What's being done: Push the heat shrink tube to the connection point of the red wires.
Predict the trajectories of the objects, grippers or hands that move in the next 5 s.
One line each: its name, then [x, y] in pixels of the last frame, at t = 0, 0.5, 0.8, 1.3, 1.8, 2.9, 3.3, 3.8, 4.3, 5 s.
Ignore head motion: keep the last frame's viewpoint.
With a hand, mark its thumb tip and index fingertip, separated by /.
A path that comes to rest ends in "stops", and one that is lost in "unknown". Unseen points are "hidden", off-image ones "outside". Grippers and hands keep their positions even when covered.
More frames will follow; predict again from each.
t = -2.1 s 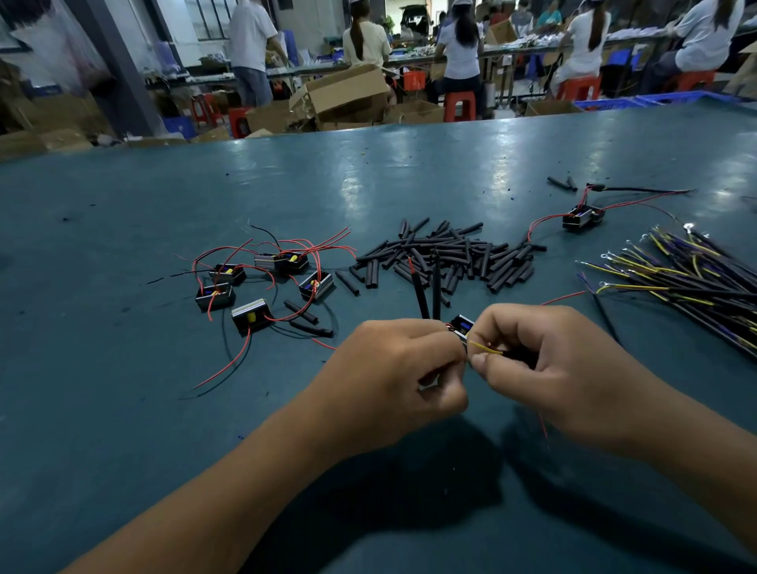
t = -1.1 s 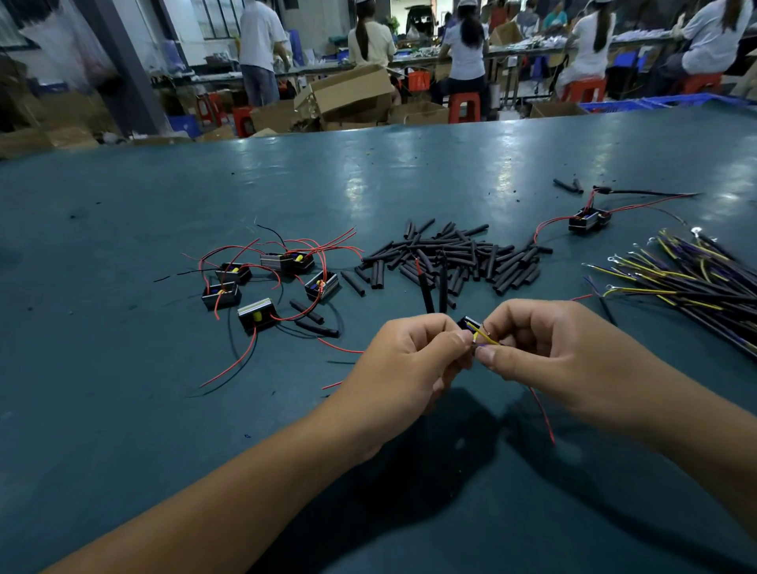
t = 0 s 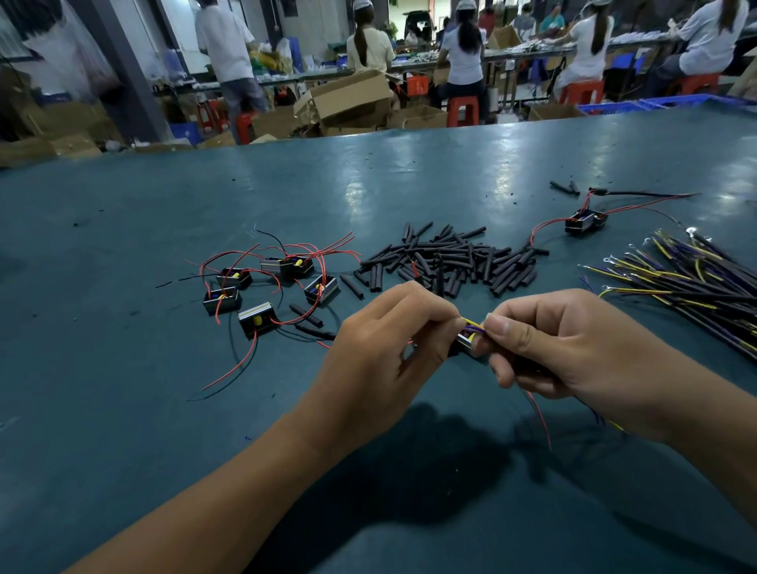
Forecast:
black module assembly with red wires and heat shrink tubes: [466, 338] [468, 336] [465, 332] [470, 333] [475, 338] [475, 340] [477, 344] [482, 344] [473, 332] [476, 338]
black cable with yellow and purple wires: [538, 369] [544, 371] [523, 366] [527, 363] [533, 359] [531, 357] [531, 359] [524, 342] stops
left hand: [445, 308]/[442, 323] [462, 334]/[463, 365] [452, 334]/[466, 354] [453, 349]/[467, 356] [465, 340]/[478, 356] [466, 339]/[471, 343] [473, 330]/[471, 324] [444, 340]/[479, 353] [462, 340]/[477, 366] [469, 347]/[476, 356]
right hand: [487, 320]/[474, 359] [491, 311]/[485, 348] [481, 320]/[474, 352] [485, 318]/[477, 350] [489, 334]/[487, 343] [478, 328]/[487, 334] [488, 329]/[483, 337] [487, 335]/[487, 343] [478, 340]/[478, 337] [482, 342]/[483, 353]

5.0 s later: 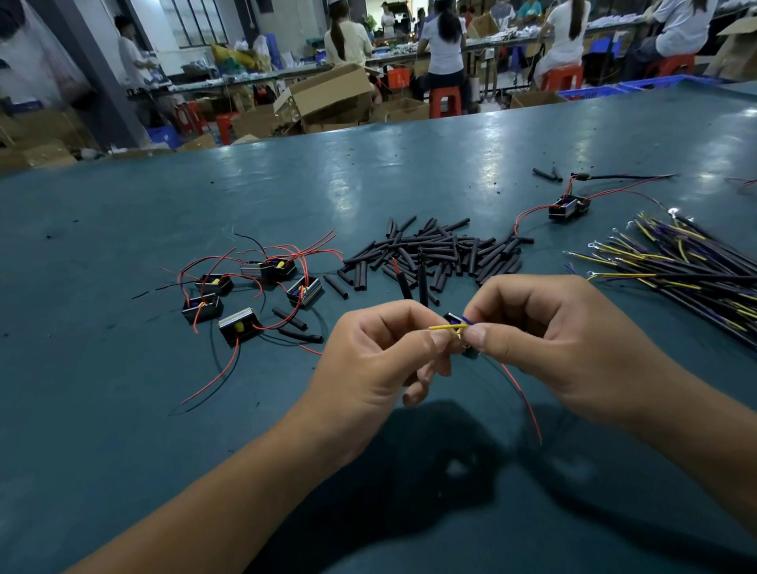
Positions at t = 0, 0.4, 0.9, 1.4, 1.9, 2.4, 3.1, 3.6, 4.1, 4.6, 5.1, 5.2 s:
black module assembly with red wires and heat shrink tubes: [460, 333] [464, 331] [462, 329] [466, 328] [452, 325] stops
black cable with yellow and purple wires: [509, 331] [517, 354] [518, 355] [530, 315] [519, 340] [517, 348] [517, 359] [514, 359] [509, 357] [510, 366] stops
left hand: [454, 342]/[461, 352] [456, 326]/[463, 333] [448, 323]/[454, 340] [440, 329]/[470, 362] [457, 344]/[471, 380] [447, 366]/[461, 400] [451, 350]/[469, 388] [448, 344]/[469, 384] [445, 343]/[465, 380] [449, 347]/[473, 385] [445, 349]/[469, 385] [445, 346]/[465, 380]
right hand: [467, 337]/[469, 348] [471, 314]/[479, 329] [458, 317]/[466, 319] [481, 311]/[486, 326] [468, 347]/[471, 353] [465, 355]/[469, 362] [471, 317]/[472, 333] [473, 312]/[466, 319] [471, 308]/[475, 314] [486, 294]/[489, 328] [518, 327]/[489, 322] [514, 342]/[481, 316]

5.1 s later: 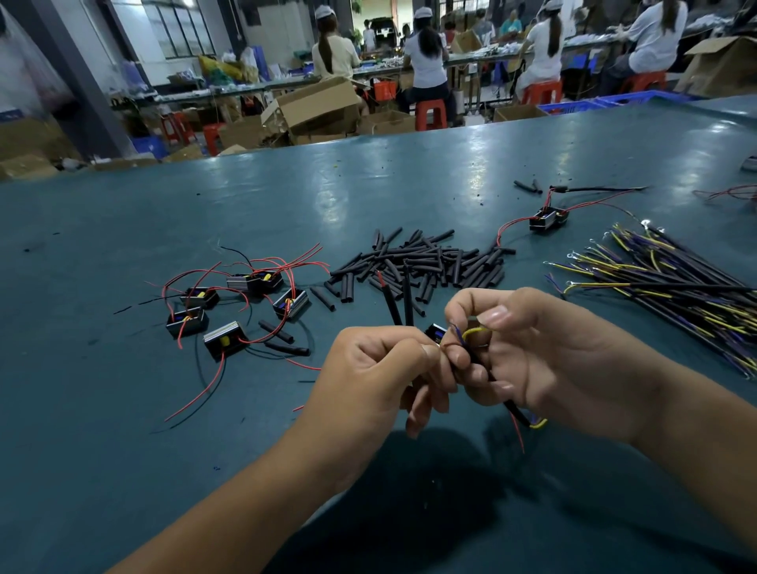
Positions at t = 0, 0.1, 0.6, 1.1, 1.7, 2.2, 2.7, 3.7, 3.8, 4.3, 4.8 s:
black cable with yellow and purple wires: [491, 379] [489, 375] [499, 391] [508, 392] [497, 333] [484, 346] [492, 350] [484, 358] [488, 357] [486, 355] [484, 362]
left hand: [427, 360]/[450, 395] [427, 357]/[446, 391] [407, 330]/[393, 365] [417, 337]/[405, 361] [423, 355]/[448, 374] [432, 362]/[444, 380] [433, 352]/[446, 367] [432, 366]/[442, 388] [430, 363]/[445, 384] [425, 358]/[440, 391] [431, 366]/[442, 389]
right hand: [495, 339]/[469, 334] [493, 353]/[461, 328] [460, 348]/[431, 357] [435, 340]/[436, 357] [449, 340]/[458, 350] [449, 348]/[447, 353] [448, 357]/[451, 364] [453, 344]/[451, 355] [450, 352]/[449, 363] [445, 356]/[445, 363] [441, 366]/[446, 375]

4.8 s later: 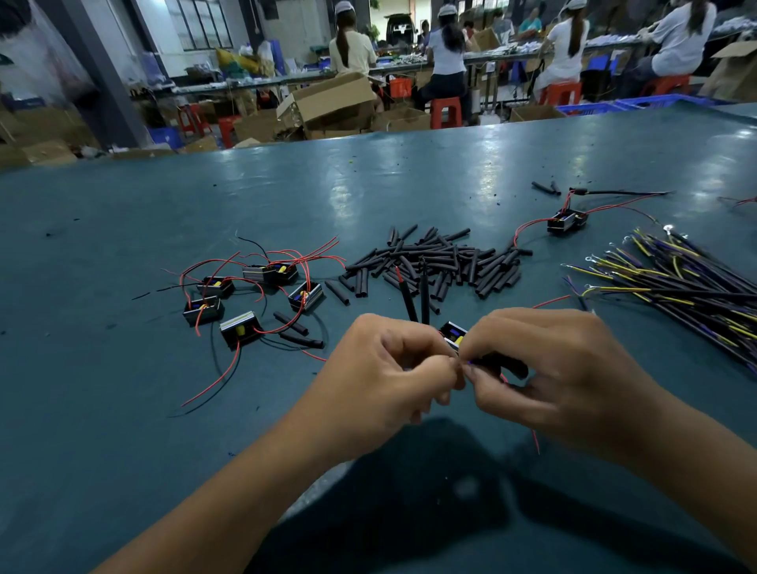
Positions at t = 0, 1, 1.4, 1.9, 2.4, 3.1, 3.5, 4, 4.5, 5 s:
black cable with yellow and purple wires: [506, 362] [493, 362] [494, 362] [510, 378] [489, 363] [504, 351] [507, 347] [487, 363] [505, 362] [534, 412]
left hand: [452, 363]/[462, 387] [444, 366]/[453, 405] [440, 365]/[442, 402] [440, 338]/[429, 363] [433, 363]/[448, 409] [440, 366]/[424, 387] [438, 354]/[455, 407] [446, 364]/[453, 406] [443, 372]/[452, 409] [438, 344]/[424, 372]
right hand: [462, 364]/[466, 373] [458, 355]/[459, 362] [459, 360]/[458, 367] [456, 349]/[473, 367] [463, 350]/[463, 364] [459, 367]/[469, 380] [458, 351]/[468, 366] [461, 347]/[461, 360] [462, 369]/[464, 378] [475, 372]/[488, 379]

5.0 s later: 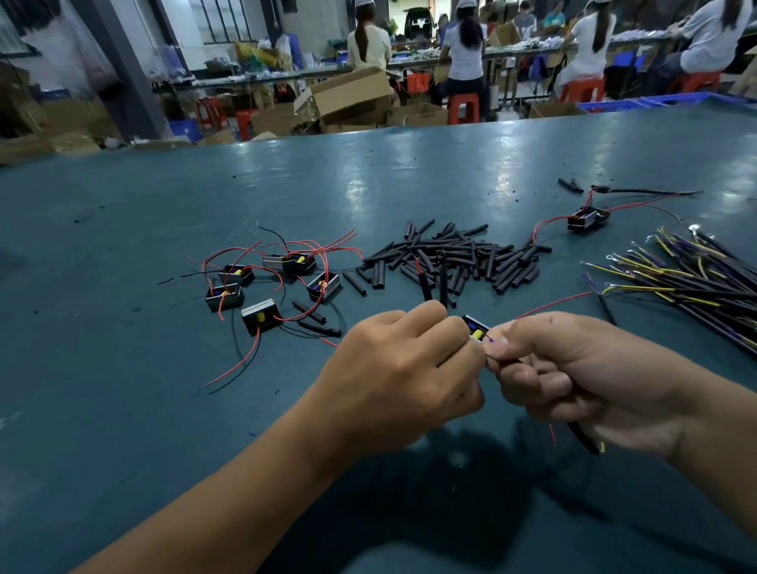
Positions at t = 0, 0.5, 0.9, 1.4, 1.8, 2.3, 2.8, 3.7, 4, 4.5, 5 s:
black cable with yellow and purple wires: [550, 400] [534, 336] [514, 352] [522, 353] [537, 371] [527, 334] [533, 333] [533, 342] [537, 338] stops
left hand: [456, 333]/[440, 360] [463, 339]/[495, 389] [464, 352]/[478, 382] [467, 359]/[479, 391] [454, 337]/[440, 358] [470, 338]/[477, 351] [461, 335]/[461, 337] [468, 343]/[473, 361] [475, 331]/[474, 335] [471, 324]/[475, 353] [481, 338]/[474, 344]
right hand: [492, 360]/[505, 367] [489, 344]/[491, 352] [490, 341]/[491, 352] [490, 358]/[488, 367] [480, 350]/[494, 362] [481, 346]/[486, 352] [487, 348]/[490, 356] [488, 353]/[493, 361] [490, 347]/[494, 352] [488, 351]/[495, 360] [486, 348]/[490, 349]

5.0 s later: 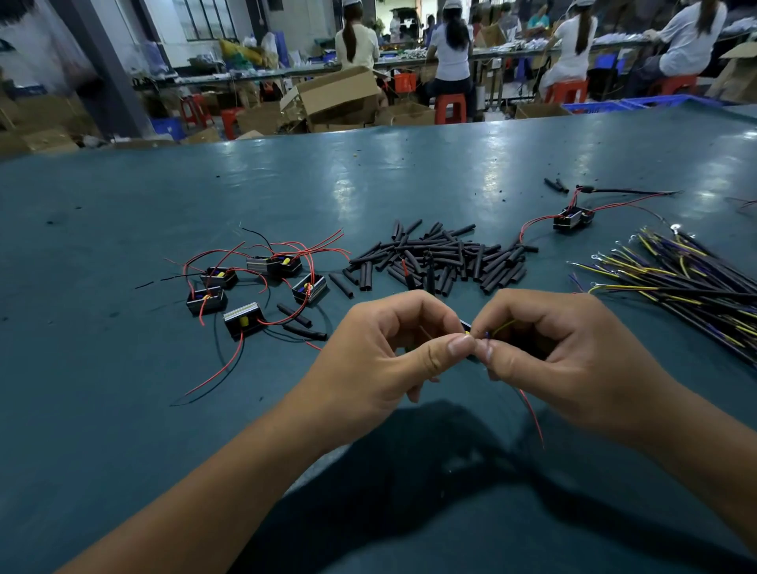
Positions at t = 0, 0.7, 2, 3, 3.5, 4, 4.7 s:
black module assembly with red wires and heat shrink tubes: [465, 330] [468, 351] [460, 328] [462, 337] [462, 330] [464, 332] [460, 337]
black cable with yellow and purple wires: [525, 340] [519, 365] [518, 346] [521, 362] stops
left hand: [468, 343]/[461, 349] [456, 327]/[460, 328] [457, 340]/[455, 356] [435, 313]/[438, 344] [454, 325]/[460, 356] [450, 321]/[454, 348] [437, 306]/[452, 357]
right hand: [473, 353]/[478, 354] [478, 342]/[478, 353] [468, 354]/[467, 353] [480, 333]/[478, 337] [477, 336]/[475, 341] [459, 337]/[475, 341] [481, 328]/[473, 344]

